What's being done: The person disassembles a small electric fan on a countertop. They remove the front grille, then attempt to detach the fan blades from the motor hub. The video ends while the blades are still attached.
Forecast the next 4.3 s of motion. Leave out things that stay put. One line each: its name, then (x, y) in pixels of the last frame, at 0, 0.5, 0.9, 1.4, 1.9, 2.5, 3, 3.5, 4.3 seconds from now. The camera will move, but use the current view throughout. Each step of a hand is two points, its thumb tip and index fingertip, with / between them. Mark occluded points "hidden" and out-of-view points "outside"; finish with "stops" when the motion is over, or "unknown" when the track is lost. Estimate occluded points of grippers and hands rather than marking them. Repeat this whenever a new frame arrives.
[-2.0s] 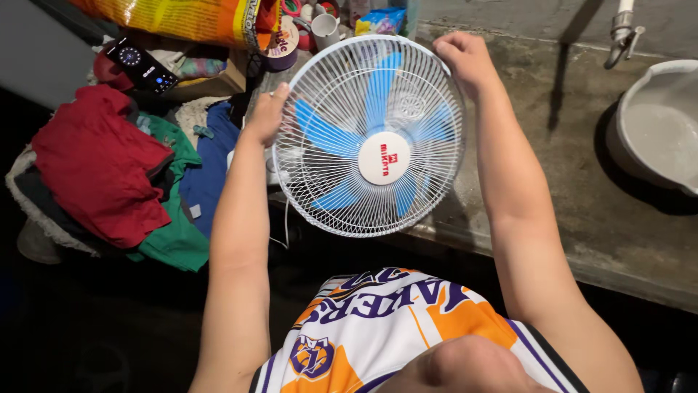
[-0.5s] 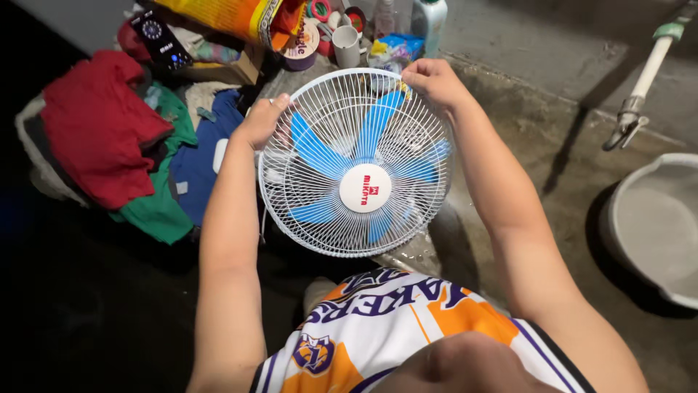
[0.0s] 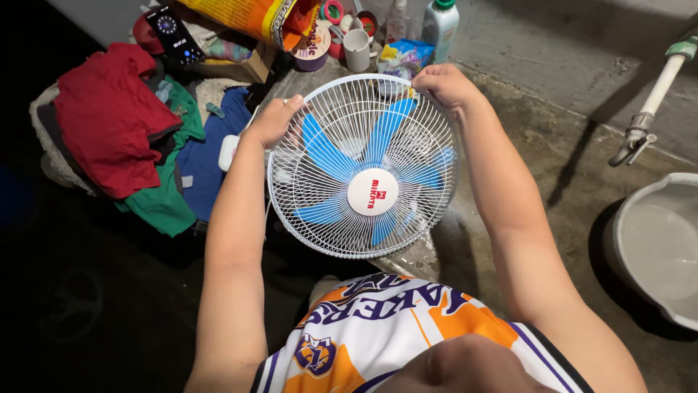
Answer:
white electric fan with blue blades: (361, 169) (364, 168) (364, 167) (362, 166) (364, 157) (363, 151) (371, 161) (380, 171) (384, 181)
left hand: (299, 98)/(310, 115) (303, 96)/(313, 113) (304, 96)/(314, 112) (301, 96)/(312, 111) (297, 91)/(308, 106) (295, 82)/(305, 101) (317, 90)/(325, 103) (344, 165)/(327, 103) (350, 179)/(334, 130)
right hand: (416, 84)/(417, 85) (411, 75)/(415, 82) (414, 74)/(429, 69) (428, 69)/(433, 74) (472, 145)/(461, 152) (433, 205)/(428, 186) (436, 212)/(433, 201) (437, 221)/(438, 212) (443, 224)/(448, 221)

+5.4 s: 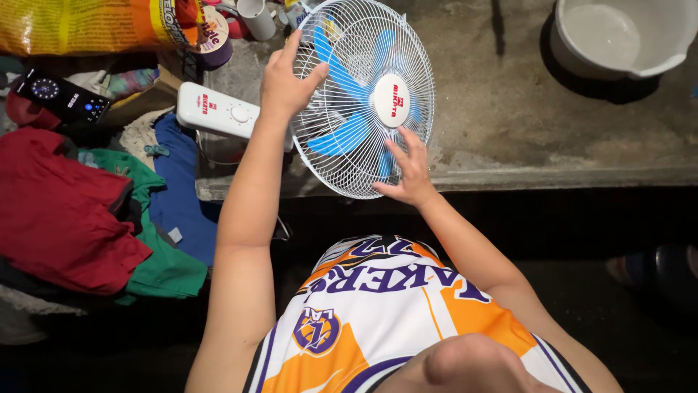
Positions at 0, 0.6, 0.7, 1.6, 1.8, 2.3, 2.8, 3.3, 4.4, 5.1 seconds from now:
white electric fan with blue blades: (360, 100) (366, 95) (368, 93) (368, 87) stops
left hand: (327, 69)/(297, 27) (318, 60)/(298, 58) (318, 68)/(299, 55) (311, 143)/(298, 133) (319, 143)/(311, 149) (305, 132)/(316, 149) (306, 132)/(316, 148) (305, 134)/(314, 149) (305, 132)/(309, 140) (308, 155)/(305, 144)
right hand: (373, 183)/(387, 140) (341, 126)/(333, 71) (339, 119)/(326, 60) (332, 96)/(297, 40) (332, 97)/(298, 40) (333, 97)/(299, 41) (329, 99)/(297, 45) (323, 102)/(298, 45) (324, 107)/(298, 52) (325, 111)/(300, 55)

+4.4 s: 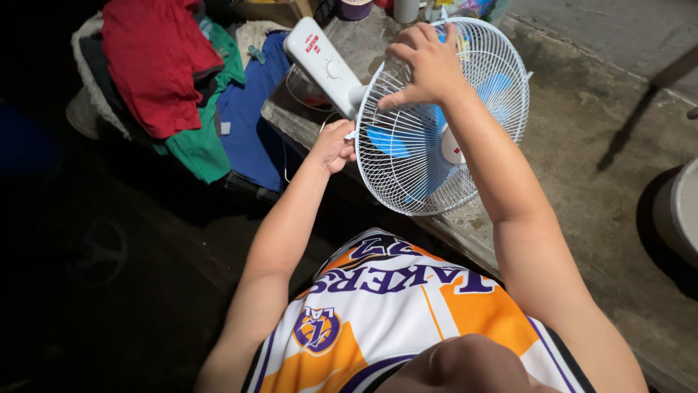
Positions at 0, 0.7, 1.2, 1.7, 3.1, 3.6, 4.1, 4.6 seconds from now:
left hand: (356, 121)/(354, 129) (344, 141)/(347, 130) (346, 139)/(353, 128) (347, 140)/(355, 129) (391, 72)/(401, 75) (392, 79)/(407, 77) (386, 85)/(406, 81) (373, 81)/(394, 79)
right hand: (382, 111)/(392, 53) (381, 114)/(391, 56) (385, 112)/(394, 57) (387, 112)/(396, 56) (433, 166)/(456, 143) (460, 198)/(481, 193) (457, 203)/(471, 201) (465, 203)/(470, 202)

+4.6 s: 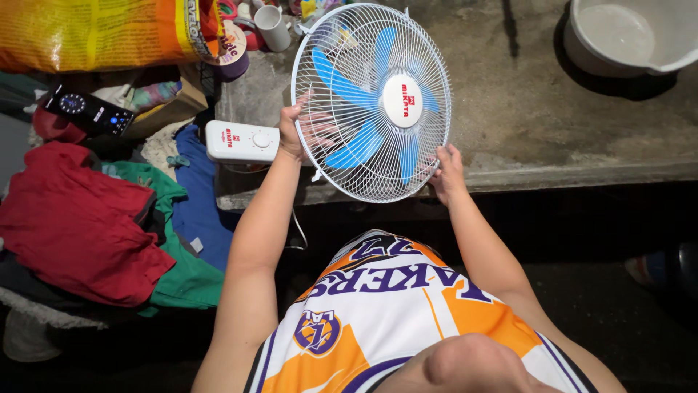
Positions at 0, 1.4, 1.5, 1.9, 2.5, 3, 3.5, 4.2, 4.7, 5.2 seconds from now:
white electric fan with blue blades: (370, 104) (354, 86) (355, 86) (364, 84) (369, 81) (365, 89) (370, 87) (367, 90) (370, 89) (372, 97)
left hand: (296, 105)/(312, 90) (287, 111)/(319, 108) (290, 111)/(317, 105) (296, 115)/(302, 98) (294, 134)/(300, 107) (287, 128)/(291, 123) (293, 144)/(310, 120) (271, 75)/(216, 44) (369, 7)/outside (395, 27)/outside
right hand: (441, 149)/(445, 145) (440, 77)/(430, 76) (441, 77)/(426, 81) (451, 89)/(442, 90) (453, 100)/(452, 84) (453, 101)/(454, 75) (458, 98)/(454, 71) (455, 104)/(453, 75) (452, 113)/(459, 82) (456, 118)/(460, 87)

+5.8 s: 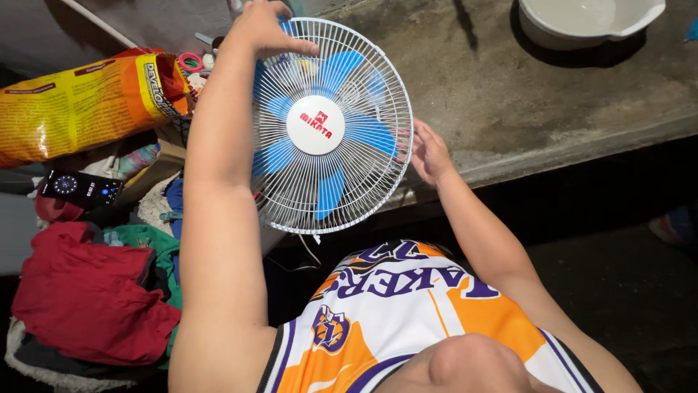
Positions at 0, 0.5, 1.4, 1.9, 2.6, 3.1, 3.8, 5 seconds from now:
left hand: (311, 55)/(286, 18) (310, 50)/(281, 4) (321, 55)/(285, 22) (321, 57)/(288, 27) (321, 57)/(287, 26) (320, 54)/(287, 29) (324, 52)/(289, 30) (328, 46)/(289, 20)
right hand: (420, 126)/(406, 118) (408, 155)/(407, 143) (421, 141)/(406, 142) (422, 140)/(408, 143) (422, 142)/(408, 142) (424, 143)/(410, 144) (425, 128)/(411, 135) (428, 128)/(415, 127)

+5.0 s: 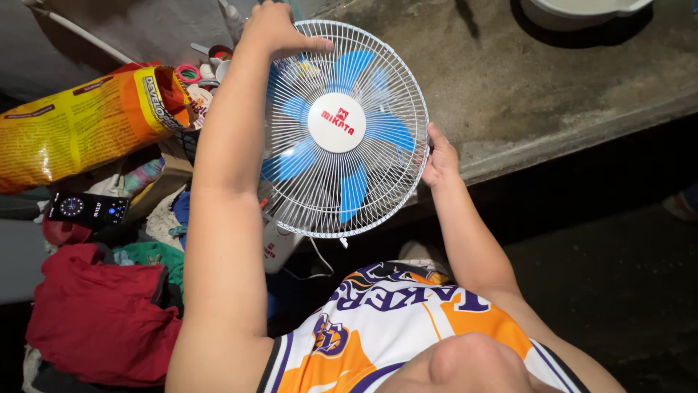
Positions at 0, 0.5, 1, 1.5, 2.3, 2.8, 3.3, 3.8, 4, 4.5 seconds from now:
white electric fan with blue blades: (335, 129) (332, 131) (330, 132) (331, 130) (335, 129) (336, 131) (341, 132) (337, 125) (337, 125) (349, 120)
left hand: (327, 52)/(287, 29) (323, 56)/(285, 33) (322, 55)/(284, 31) (321, 53)/(285, 28) (329, 52)/(292, 25) (332, 54)/(295, 25) (337, 54)/(301, 26) (250, 88)/(204, 39) (223, 130)/(182, 113) (293, 190)/(287, 159)
right hand: (432, 126)/(419, 125) (431, 120)/(419, 124) (430, 127)/(420, 132) (434, 125)/(425, 130) (449, 127)/(448, 145) (435, 153)/(407, 147) (420, 164)/(416, 144) (421, 164)/(417, 144) (421, 163)/(414, 144) (430, 150)/(417, 142)

